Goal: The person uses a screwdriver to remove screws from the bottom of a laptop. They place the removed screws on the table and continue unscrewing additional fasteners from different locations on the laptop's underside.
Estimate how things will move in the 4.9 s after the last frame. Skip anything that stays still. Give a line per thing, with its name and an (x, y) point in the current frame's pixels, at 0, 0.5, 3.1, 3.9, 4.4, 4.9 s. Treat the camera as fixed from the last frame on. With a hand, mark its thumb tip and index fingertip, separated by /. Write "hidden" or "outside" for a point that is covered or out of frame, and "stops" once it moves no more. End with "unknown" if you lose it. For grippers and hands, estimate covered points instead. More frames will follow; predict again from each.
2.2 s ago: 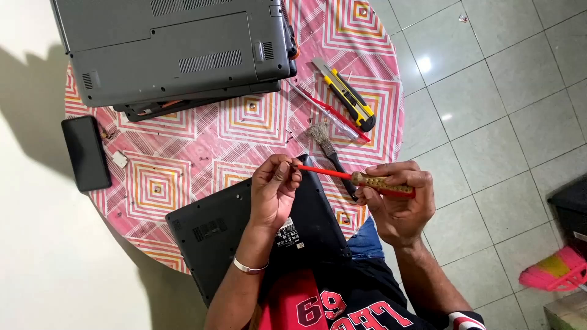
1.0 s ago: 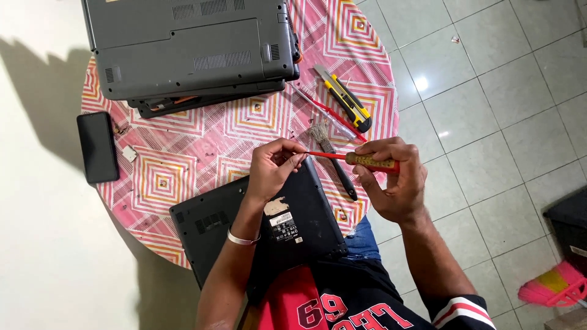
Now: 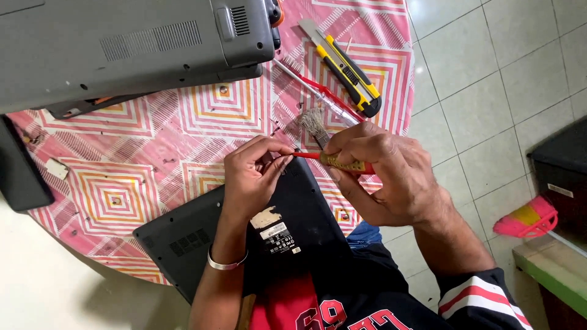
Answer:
red screwdriver: (327, 159) (328, 155) hidden hidden (355, 160) (368, 166)
right hand: (333, 167)/(345, 160) (338, 156)/(338, 160) unknown

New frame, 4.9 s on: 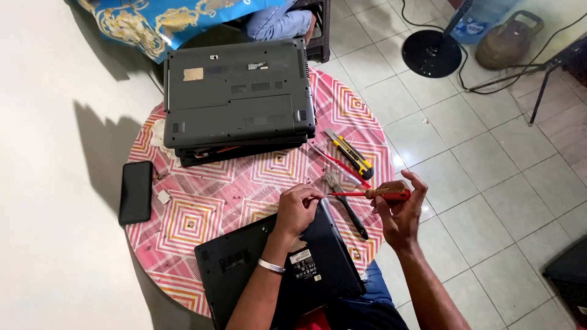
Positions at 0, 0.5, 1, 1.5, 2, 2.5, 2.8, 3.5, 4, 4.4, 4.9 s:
red screwdriver: (369, 194) (363, 196) (352, 195) (330, 189) (334, 178) (338, 178) (330, 177) (331, 173) (337, 178) (334, 175) (334, 173)
left hand: (316, 200)/(324, 197) (315, 200)/(324, 196) (315, 200)/(321, 190) (315, 200)/(321, 192) (316, 201)/(324, 194) (314, 202)/(325, 195) (322, 197)/(325, 193) (315, 202)/(324, 189) (330, 209)/(315, 198) (327, 204)/(317, 201) (326, 204)/(316, 202)
right hand: (378, 197)/(405, 172) (371, 198)/(393, 172) (358, 199)/(371, 171) (332, 189)/(336, 171) (322, 180)/(327, 171) (327, 177)/(337, 166) (317, 179)/(318, 167) (326, 169)/(320, 159) (337, 174)/(335, 159) (333, 173)/(332, 157) (331, 172)/(331, 156)

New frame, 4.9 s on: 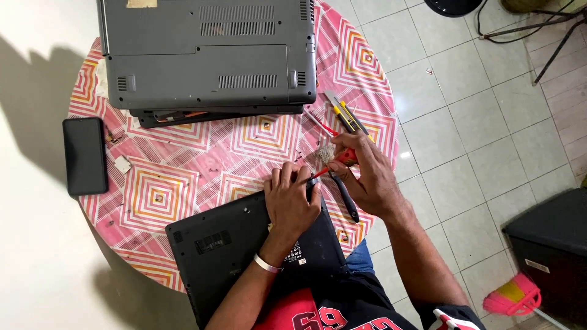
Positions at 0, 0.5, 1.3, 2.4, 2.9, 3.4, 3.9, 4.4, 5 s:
red screwdriver: (334, 163) (334, 166) (335, 171) (329, 178) (333, 169) (351, 194) (326, 207) (329, 208) (320, 210)
left hand: (318, 185)/(307, 183) (318, 185)/(306, 184) (318, 186)/(306, 183) (316, 186)/(307, 183) (317, 187)/(307, 181) (310, 179)/(307, 179) (322, 168)/(311, 167) (297, 179)/(296, 184) (161, 185)/(159, 191)
right hand: (331, 161)/(333, 141) (332, 164)/(333, 144) (325, 173)/(326, 159) (335, 173)/(322, 146) (319, 154)/(339, 158) (354, 204)/(362, 202) (328, 217)/(332, 211) (333, 216)/(339, 212) (326, 221)/(331, 211)

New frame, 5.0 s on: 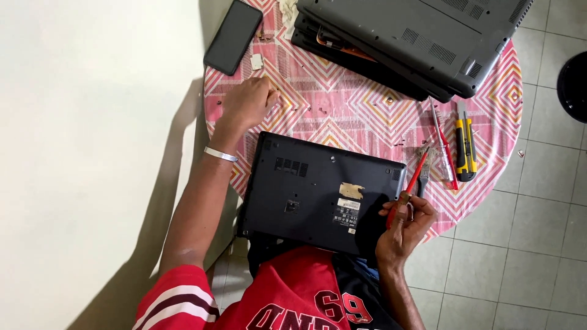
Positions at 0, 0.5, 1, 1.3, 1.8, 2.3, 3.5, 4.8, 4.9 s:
red screwdriver: (405, 194) (393, 187) (348, 182) (330, 182) (353, 182) (350, 181) (323, 144) stops
left hand: (275, 96)/(268, 100) (213, 130)/(219, 132) (255, 210)/(246, 209) (254, 208)/(244, 206) (266, 202)/(241, 183) (270, 208)/(252, 176) (286, 172)/(279, 146) (236, 101)/(235, 102) (234, 100)/(233, 102)
right hand: (406, 205)/(415, 201) (391, 207)/(376, 194) (335, 203)/(335, 188) (320, 202)/(318, 185) (338, 202)/(341, 183) (340, 200)/(336, 181) (309, 163)/(308, 145) stops

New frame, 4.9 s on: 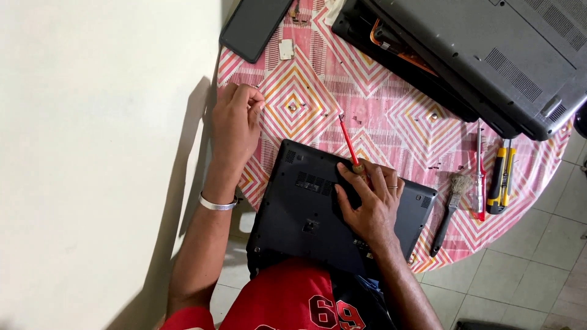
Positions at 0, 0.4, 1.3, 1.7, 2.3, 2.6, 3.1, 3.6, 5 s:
left hand: (257, 100)/(256, 104) (238, 148)/(239, 145) (283, 140)/(284, 139) (285, 142)/(286, 141) (280, 147)/(285, 137) (281, 147)/(285, 138) (281, 146)/(285, 137) (283, 147)/(286, 142) (285, 147)/(287, 144)

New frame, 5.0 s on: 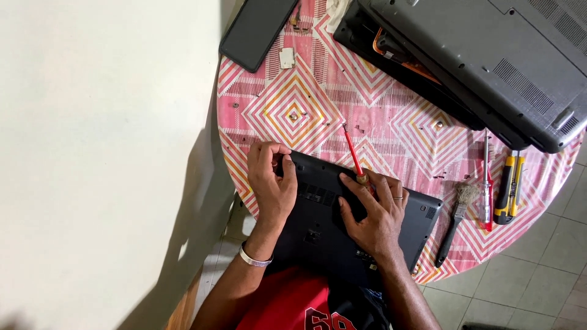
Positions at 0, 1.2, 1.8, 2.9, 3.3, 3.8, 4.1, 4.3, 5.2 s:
red screwdriver: (360, 173) (356, 165) (305, 156) (309, 147) (309, 150) (310, 139) (301, 148) (293, 161) hidden
black laptop: (341, 222) (330, 236) (333, 239) (332, 239) (332, 239) (334, 240) (334, 239) (333, 243) (340, 243)
left hand: (287, 158)/(289, 156) (294, 163)/(281, 142) (294, 161)/(278, 149) (296, 162)/(280, 151) (297, 163)/(281, 152) (297, 163)/(281, 151) (298, 164)/(281, 152) (292, 162)/(282, 156) (280, 159)/(279, 155)
right hand: (342, 197)/(341, 178) (356, 187)/(365, 168) (301, 152)/(311, 130) (304, 144)/(314, 120) (301, 146)/(310, 124) (296, 135)/(315, 113) (283, 149)/(294, 128) (270, 162)/(281, 151) (258, 194)/(238, 181)

